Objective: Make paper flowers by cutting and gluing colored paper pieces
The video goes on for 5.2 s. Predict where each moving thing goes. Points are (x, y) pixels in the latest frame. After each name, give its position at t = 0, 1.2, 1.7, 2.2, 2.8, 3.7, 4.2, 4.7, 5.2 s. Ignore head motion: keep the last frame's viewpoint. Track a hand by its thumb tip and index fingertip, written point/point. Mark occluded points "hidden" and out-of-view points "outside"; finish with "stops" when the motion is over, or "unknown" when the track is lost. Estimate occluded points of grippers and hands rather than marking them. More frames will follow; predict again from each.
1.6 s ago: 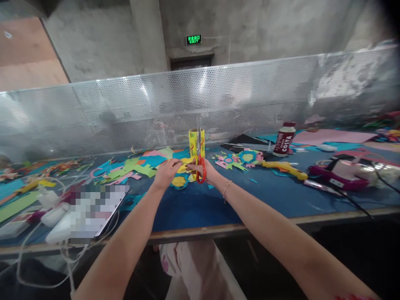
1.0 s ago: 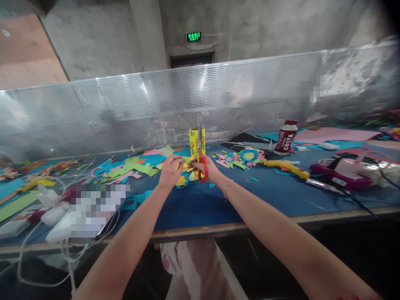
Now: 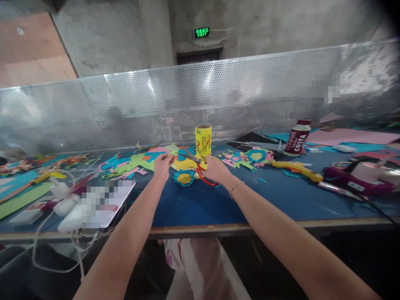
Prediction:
scissors with red and yellow handles: (200, 164) (202, 164) (213, 155) (225, 156) (208, 158) stops
small yellow paper piece: (170, 157) (169, 157) (167, 158) (166, 164) (182, 158) stops
left hand: (173, 153)/(169, 155) (173, 154)/(168, 155) (171, 156)/(167, 157) (168, 165)/(166, 163) (185, 161)/(182, 156) stops
right hand: (197, 169)/(205, 164) (199, 167)/(206, 162) (212, 161)/(219, 157) (227, 161)/(229, 155) (211, 164)/(210, 153) stops

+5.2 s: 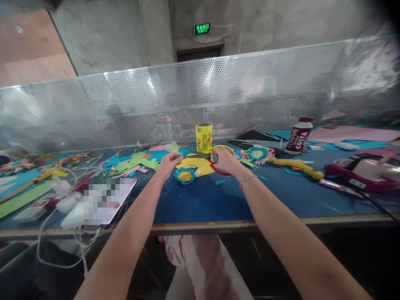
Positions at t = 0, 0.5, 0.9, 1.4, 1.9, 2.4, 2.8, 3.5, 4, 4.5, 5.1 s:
scissors with red and yellow handles: (209, 157) (209, 160) (211, 163) (215, 163) (219, 164) (218, 166) (227, 165) stops
small yellow paper piece: (182, 157) (183, 158) (182, 157) (177, 156) (168, 156) (170, 157) (170, 158) (178, 165) (179, 164) (188, 161) (190, 163)
left hand: (184, 158)/(182, 155) (185, 160)/(184, 158) (183, 157)/(184, 158) (177, 156)/(179, 158) (169, 156)/(169, 157) (160, 162)/(158, 165) (171, 158)/(173, 160) (178, 173)/(179, 175) (175, 169)/(179, 168) (186, 162)/(186, 161) (193, 167)/(192, 166)
right hand: (213, 163)/(212, 153) (212, 167)/(210, 157) (209, 172)/(207, 166) (212, 170)/(211, 170) (221, 168)/(225, 163) (219, 159)/(217, 159) (202, 165)/(201, 162) (198, 172)/(195, 170) (201, 162)/(199, 165) (194, 164)/(192, 161) (193, 164)/(194, 165)

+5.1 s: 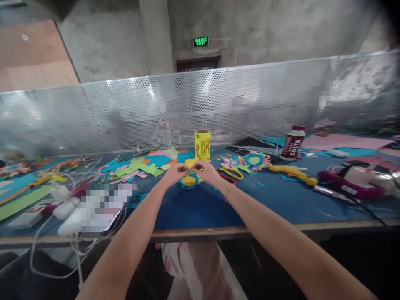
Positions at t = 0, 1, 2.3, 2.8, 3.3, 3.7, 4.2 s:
right hand: (192, 170)/(193, 170) (191, 171)/(192, 171) (192, 169)/(194, 172) (193, 169)/(194, 172) (195, 166)/(195, 170) (193, 171)/(194, 175) (201, 171)/(199, 172)

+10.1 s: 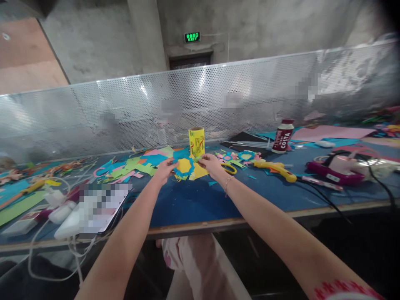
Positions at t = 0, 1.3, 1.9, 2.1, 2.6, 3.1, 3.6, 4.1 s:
right hand: (197, 159)/(201, 158) (194, 161)/(197, 161) (193, 160)/(197, 161) (193, 161)/(196, 161) (191, 166)/(192, 160) (192, 165)/(193, 158) (191, 164)/(193, 157) (192, 159)/(194, 156)

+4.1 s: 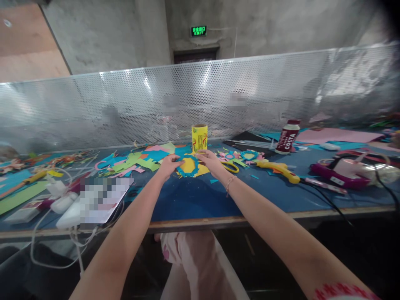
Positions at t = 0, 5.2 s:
blue and yellow paper flower: (188, 166) (183, 174)
left hand: (187, 162)/(184, 158) (161, 169)/(157, 166)

